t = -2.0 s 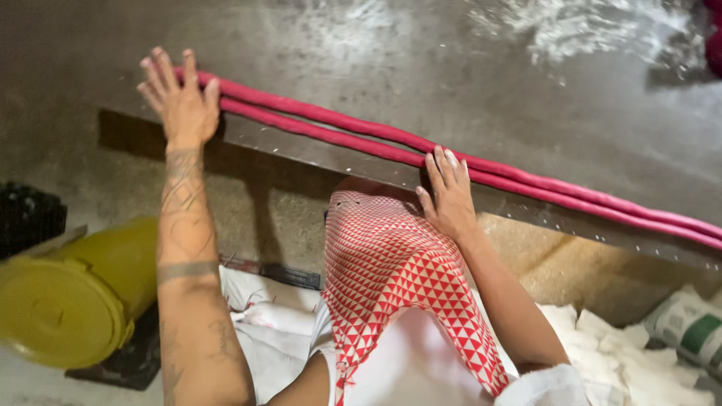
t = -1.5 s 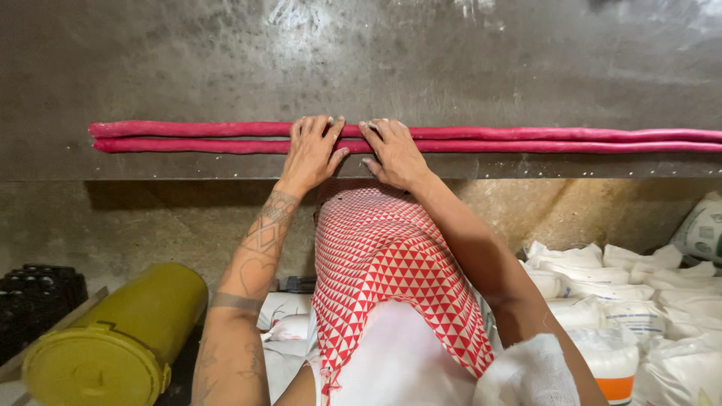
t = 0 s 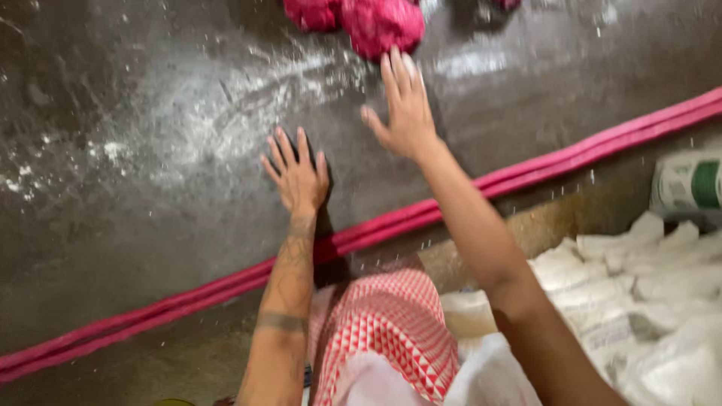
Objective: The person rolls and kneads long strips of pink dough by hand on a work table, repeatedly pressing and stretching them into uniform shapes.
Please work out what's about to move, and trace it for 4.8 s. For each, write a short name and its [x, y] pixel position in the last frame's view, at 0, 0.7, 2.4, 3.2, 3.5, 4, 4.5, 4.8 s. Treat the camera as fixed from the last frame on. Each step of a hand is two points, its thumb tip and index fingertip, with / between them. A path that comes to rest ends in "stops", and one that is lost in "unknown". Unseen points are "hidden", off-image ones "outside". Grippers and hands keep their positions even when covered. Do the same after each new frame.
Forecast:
pink dough piece: [384, 25] [389, 60] [282, 101] [282, 101] [282, 101] [290, 95] [297, 131] [339, 120]
left hand: [320, 157]/[298, 131] [317, 157]/[295, 133] [48, 230]/[0, 229] [25, 226]/outside [122, 186]/[80, 177] [317, 108]/[258, 71] [290, 129]/[282, 120] [331, 142]/[293, 113]
right hand: [364, 113]/[387, 58] [389, 115]/[381, 96] unknown

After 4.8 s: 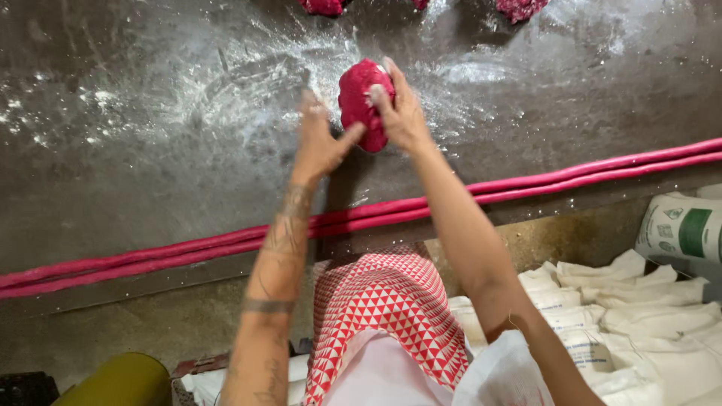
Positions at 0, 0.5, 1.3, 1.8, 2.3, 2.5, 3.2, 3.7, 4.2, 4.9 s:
pink dough piece: [365, 104] [335, 96] [396, 110] [399, 105] [399, 100] [400, 95] [408, 100] [399, 100] [391, 104] [380, 118]
left hand: [355, 124]/[321, 90] [304, 88]/[269, 62] [366, 82]/[358, 59] [365, 88]/[363, 51] [363, 110]/[366, 76] [372, 122]/[374, 71] [368, 103]/[367, 60] [355, 104]/[343, 62] [388, 104]/[367, 61] [367, 119]/[364, 68]
right hand: [380, 91]/[395, 63] [386, 66]/[382, 44] [363, 68]/[374, 58] [366, 62]/[374, 54] [368, 73]/[382, 67] [379, 76]/[388, 67] [374, 70]/[384, 68] [402, 66]/[401, 56] [395, 71]/[387, 55] [373, 81]/[383, 68]

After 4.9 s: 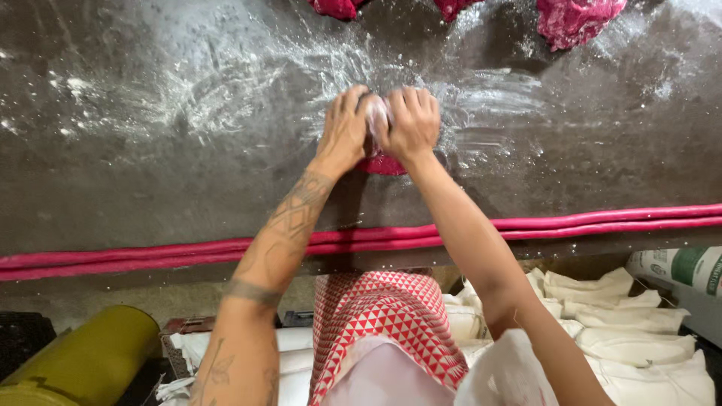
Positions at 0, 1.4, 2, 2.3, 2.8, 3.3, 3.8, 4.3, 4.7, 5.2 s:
pink dough piece: [381, 138] [386, 120] [395, 146] [396, 135] [405, 127] [404, 137] [407, 130] [373, 149] [366, 78] [361, 162]
left hand: [368, 137]/[373, 89] [371, 128]/[369, 94] [376, 158]/[383, 124] [367, 143]/[381, 113] [426, 108]/[401, 63] [397, 173]/[387, 135] [357, 103]/[355, 116] [358, 169]/[343, 138] [365, 38]/outside [357, 217]/[347, 172]
right hand: [379, 106]/[391, 95] [376, 118]/[387, 97] [394, 167]/[408, 126] [404, 160]/[405, 114] [415, 108]/[429, 73] [443, 157]/[456, 121] [440, 123]/[443, 107] [403, 169]/[405, 139] [406, 32]/outside [373, 197]/[376, 164]

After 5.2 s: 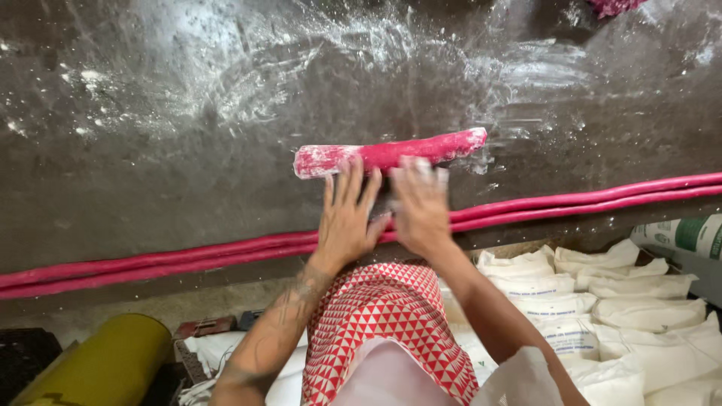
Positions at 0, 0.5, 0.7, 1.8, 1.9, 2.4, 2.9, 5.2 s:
pink dough piece: [389, 155] [401, 104] [402, 143] [430, 160] [435, 157] [443, 136] [424, 112] [422, 168]
left hand: [388, 211]/[375, 166] [392, 84]/[377, 33] [380, 173]/[375, 132] [431, 196]/[416, 160] [448, 168]/[425, 128] [425, 149]/[402, 106] [358, 91]/[329, 52] [101, 187]/[47, 175]
right hand: [402, 189]/[405, 155] [401, 82]/[418, 39] [408, 164]/[421, 126] [440, 195]/[439, 159] [441, 167]/[443, 129] [473, 141]/[475, 101] [490, 60]/[512, 14] unknown

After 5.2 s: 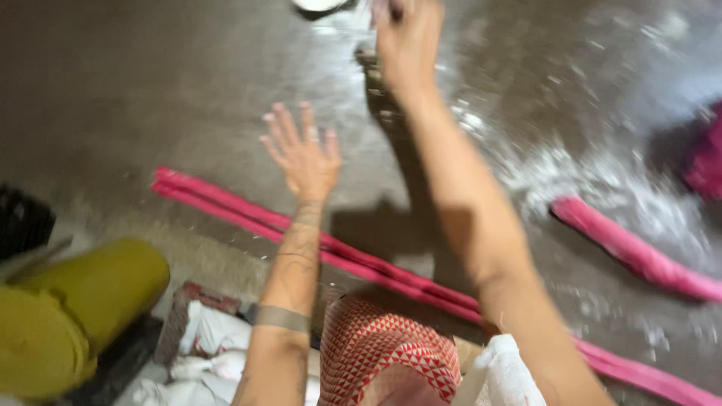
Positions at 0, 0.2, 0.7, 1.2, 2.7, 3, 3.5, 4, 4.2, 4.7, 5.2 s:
pink dough piece: [645, 257] [645, 257] [645, 257] [645, 257] [645, 257] [645, 257] outside outside outside outside outside
left hand: [330, 132]/[302, 103] [322, 125]/[294, 92] [268, 203]/[267, 193] [271, 225]/[274, 213] [385, 242]/[380, 232] [377, 252]/[372, 240] [622, 170]/[626, 156] [596, 266]/[618, 243] [621, 292]/[639, 265] [646, 220]/[660, 187] [689, 238]/[696, 201]

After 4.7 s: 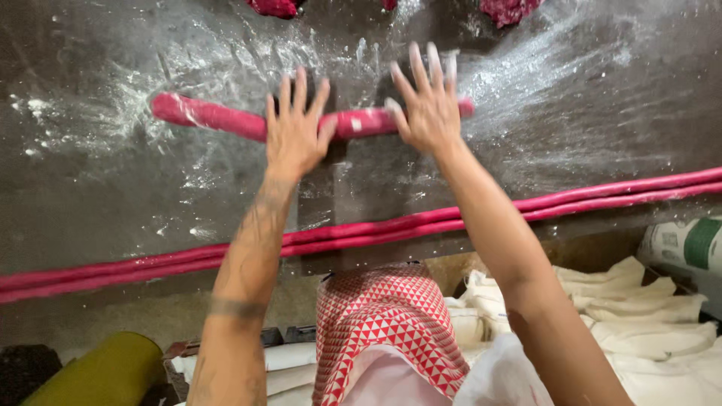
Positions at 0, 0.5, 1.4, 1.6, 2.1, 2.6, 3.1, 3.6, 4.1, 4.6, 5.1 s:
pink dough piece: [314, 126] [321, 150] [279, 186] [286, 210] [234, 145] [246, 239] [160, 201] [144, 262] [141, 255] [130, 203] [115, 269]
left hand: [334, 121]/[323, 81] [385, 115]/[364, 74] [246, 137]/[219, 101] [272, 221]/[267, 187] [214, 80]/[170, 41] [241, 256]/[216, 225] [134, 157]/[95, 116] [145, 240]/[110, 212] [149, 231]/[131, 194] [92, 145]/[46, 111] [148, 298]/[118, 264]
right hand: [389, 103]/[397, 62] [417, 117]/[431, 78] [314, 142]/[312, 100] [338, 208]/[327, 175] [271, 73]/[272, 25] [278, 264]/[269, 226] [195, 156]/[188, 112] [195, 244]/[187, 202] [206, 246]/[196, 209] [163, 124]/[159, 79] [158, 301]/[136, 268]

